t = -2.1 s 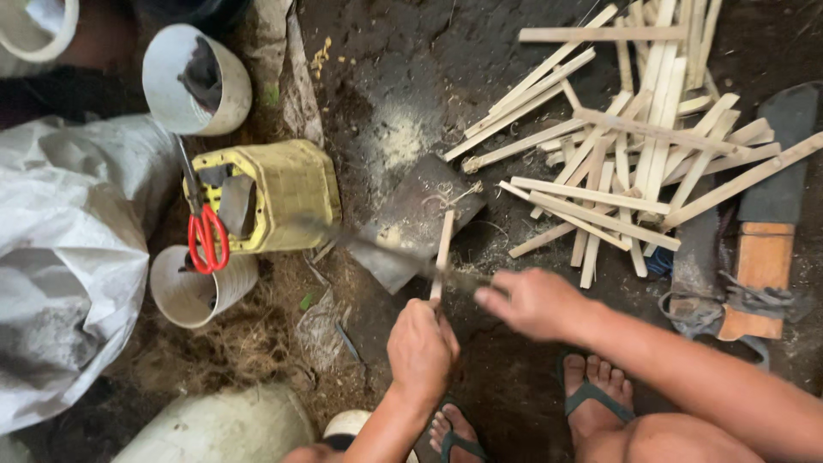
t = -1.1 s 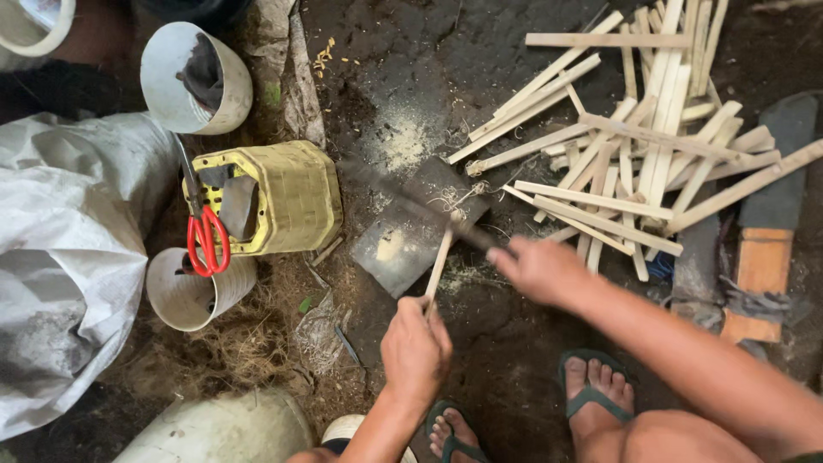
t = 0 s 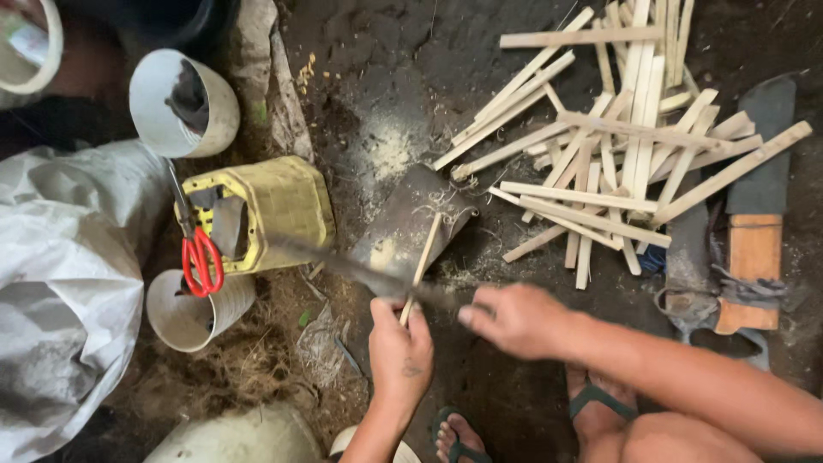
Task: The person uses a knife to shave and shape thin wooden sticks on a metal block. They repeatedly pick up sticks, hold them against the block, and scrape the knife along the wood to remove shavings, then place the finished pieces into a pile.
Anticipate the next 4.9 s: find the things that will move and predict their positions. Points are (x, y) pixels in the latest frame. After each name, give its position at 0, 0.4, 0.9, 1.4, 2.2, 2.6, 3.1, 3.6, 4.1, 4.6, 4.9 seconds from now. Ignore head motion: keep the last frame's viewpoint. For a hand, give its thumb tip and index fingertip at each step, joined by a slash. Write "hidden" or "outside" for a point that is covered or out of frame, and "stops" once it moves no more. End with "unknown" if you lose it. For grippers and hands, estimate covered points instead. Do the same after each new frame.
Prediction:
long machete-style knife: (392, 283) (432, 219) (414, 262) (436, 226) (427, 236) (434, 243) (434, 243) (434, 243) (434, 243) (454, 240) (477, 243)
thin pale wooden stick: (420, 270) (415, 271) (419, 261) (362, 261) (466, 292) (486, 249) (439, 69) (405, 58) stops
thin pale wooden stick: (581, 37) (581, 37) (581, 37) (581, 37) (581, 37) (581, 37) (581, 37) (562, 33) (382, 291) (348, 311) (348, 328)
left hand: (413, 306)/(402, 306) (414, 301)/(401, 301) (410, 299)/(404, 292) (319, 343)/(327, 326) (440, 351)/(451, 344) (428, 364)/(427, 370) (420, 328)/(417, 330) (387, 382)/(384, 384) (381, 284)/(353, 244) (364, 279)/(351, 262) (365, 291)/(353, 283)
right hand: (471, 318)/(487, 318) (481, 251)/(509, 256) (471, 292)/(496, 290) (482, 262)/(512, 251) (468, 248)/(461, 254) (510, 191)/(499, 200) (500, 53)/(503, 54) (596, 41)/(590, 37) (451, 294)/(430, 275) (522, 294)/(530, 256) (527, 298)/(528, 269)

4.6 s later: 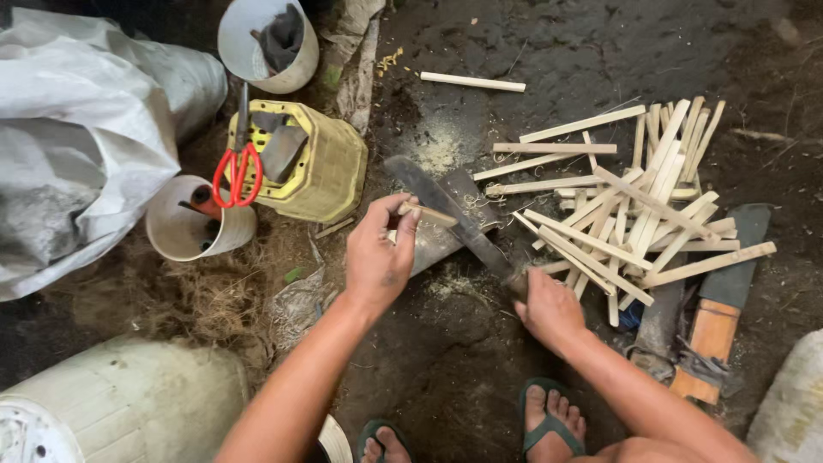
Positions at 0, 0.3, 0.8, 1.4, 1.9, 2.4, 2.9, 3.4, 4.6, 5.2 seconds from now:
long machete-style knife: (471, 237) (494, 242) (506, 213) (454, 215) (449, 243) (441, 251) (469, 219) (476, 222) (458, 244) (414, 252)
thin pale wooden stick: (427, 213) (432, 218) (416, 240) (415, 247) (441, 237) (451, 219) (442, 214) (437, 214) (442, 219) (443, 221)
left hand: (415, 218)/(406, 200) (414, 227)/(407, 216) (427, 233)/(424, 222) (426, 236)/(420, 216) (420, 265)/(417, 258) (414, 269)/(419, 257) (414, 259)/(414, 251) (416, 250)/(406, 253) (419, 256)/(407, 268) (417, 263)/(405, 274)
right hand: (515, 302)/(532, 271) (523, 302)/(529, 280) (521, 308)/(516, 285) (481, 270)/(475, 287) (482, 283)/(488, 298) (477, 274)/(484, 288) (485, 256)/(491, 277) (502, 251)/(511, 273) (492, 282)/(501, 299) (480, 287)/(496, 297)

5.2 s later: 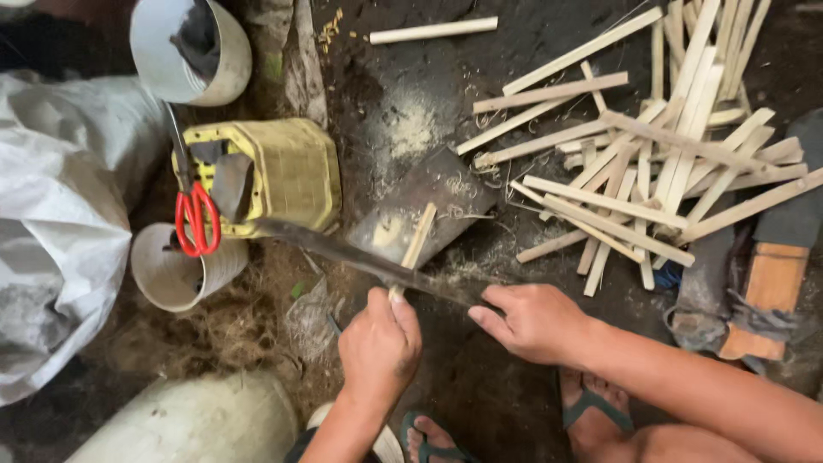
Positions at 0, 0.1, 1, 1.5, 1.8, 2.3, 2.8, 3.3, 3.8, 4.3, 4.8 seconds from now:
long machete-style knife: (399, 274) (444, 250) (414, 268) (459, 220) (396, 289) (420, 266) (451, 232) (449, 250) (466, 224) (408, 278) (458, 220)
thin pale wooden stick: (413, 252) (411, 253) (427, 267) (418, 265) (425, 254) (418, 256) (424, 258) (418, 260) (412, 259) (421, 262) (419, 268)
left hand: (400, 295)/(390, 307) (401, 298)/(392, 309) (398, 309)/(416, 325) (392, 301)/(410, 315) (399, 302)/(405, 325) (397, 298)/(402, 321) (398, 297)/(403, 322) (398, 296)/(400, 316) (382, 297)/(396, 306) (401, 300)/(406, 323) (401, 296)/(410, 318)
right hand: (479, 297)/(501, 299) (485, 282)/(505, 286) (477, 304)/(502, 302) (496, 251)/(516, 262) (471, 316)/(494, 314) (485, 288)/(507, 290) (491, 277)/(514, 285) (501, 275)/(521, 281) (511, 262)/(525, 272) (485, 311)/(506, 311) (496, 249)/(519, 259)

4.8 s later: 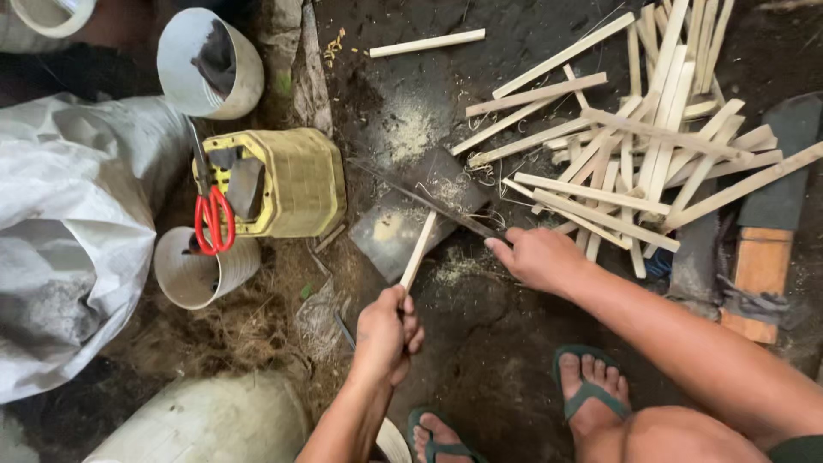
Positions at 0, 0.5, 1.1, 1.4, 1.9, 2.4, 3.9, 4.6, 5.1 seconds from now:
long machete-style knife: (453, 215) (416, 265) (446, 215) (386, 272) (464, 239) (425, 261) (402, 272) (453, 182) (437, 224)
thin pale wooden stick: (414, 261) (421, 258) (418, 263) (420, 251) (423, 250) (425, 250) (426, 246) (384, 252) (458, 264)
left hand: (398, 288)/(406, 309) (393, 295)/(399, 317) (399, 287)/(407, 314) (397, 286)/(412, 312) (399, 287)/(412, 316) (405, 290)/(412, 314) (404, 288)/(417, 321) (360, 313)/(362, 339) (439, 335)/(436, 344)
right hand: (489, 242)/(514, 252) (473, 289)/(498, 287) (485, 245)/(510, 257) (461, 300)/(483, 300) (491, 269)/(509, 271) (481, 280)/(503, 285) (475, 294)/(497, 293) (490, 235)/(513, 233) (501, 190)/(475, 195)

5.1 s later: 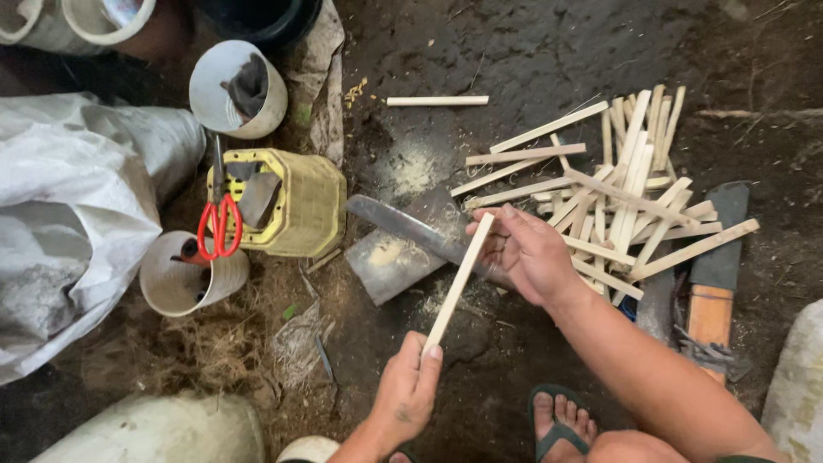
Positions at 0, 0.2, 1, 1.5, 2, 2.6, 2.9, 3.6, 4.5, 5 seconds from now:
long machete-style knife: (444, 247) (441, 248) (439, 249) (458, 249) (420, 247) (449, 243) (456, 232) (413, 263) (453, 265) (459, 266)
thin pale wooden stick: (459, 283) (465, 284) (460, 284) (323, 238) (447, 289) (384, 263) (403, 257) (419, 262) (428, 269) (426, 268)
left hand: (436, 347)/(431, 358) (454, 353)/(444, 360) (455, 354)/(444, 360) (356, 287)/(363, 301) (416, 325)/(380, 295) (352, 285)/(346, 275) (381, 301)/(379, 300) (411, 301)/(404, 304) stops
right hand: (503, 222)/(479, 226) (497, 221)/(484, 224) (489, 219)/(477, 227) (507, 268)/(506, 276) (437, 292)/(423, 291) (495, 288)/(510, 254) (498, 281)/(508, 255) (470, 314)/(477, 312) (478, 290)/(495, 310) (492, 295)/(504, 308)

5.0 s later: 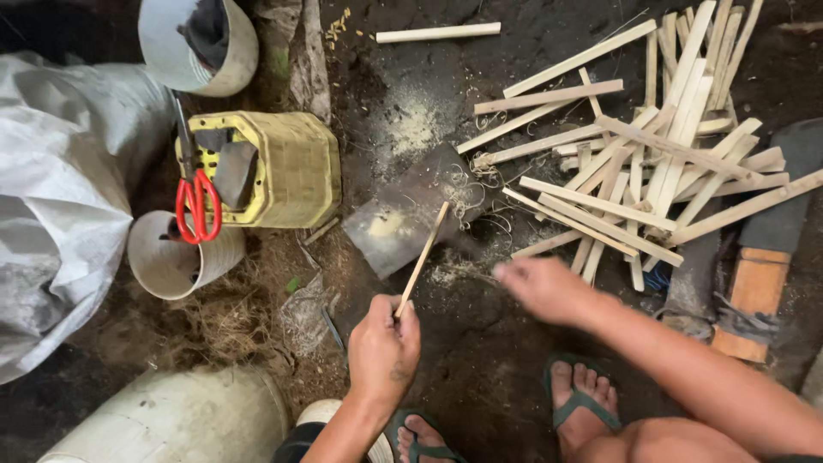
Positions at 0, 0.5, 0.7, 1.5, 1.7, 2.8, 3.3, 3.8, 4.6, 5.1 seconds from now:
long machete-style knife: (460, 244) (466, 230) (407, 275) (454, 217) (431, 259) (431, 258) (414, 269) (462, 219) (459, 205) (457, 244)
left hand: (412, 302)/(402, 304) (401, 301)/(394, 291) (402, 306)/(397, 293) (390, 296)/(384, 275) (405, 304)/(410, 291) (414, 302)/(427, 286) (424, 299)/(424, 293) (429, 289)/(426, 281) (426, 274)/(418, 271) (429, 289)/(420, 280)
right hand: (498, 278)/(511, 286) (498, 270)/(512, 279) (473, 311)/(490, 314) (495, 260)/(512, 275) (479, 294)/(502, 304) (491, 286)/(506, 293) (482, 299)/(504, 303) (496, 254)/(513, 270) (495, 244)/(505, 255) (492, 273)/(506, 278)

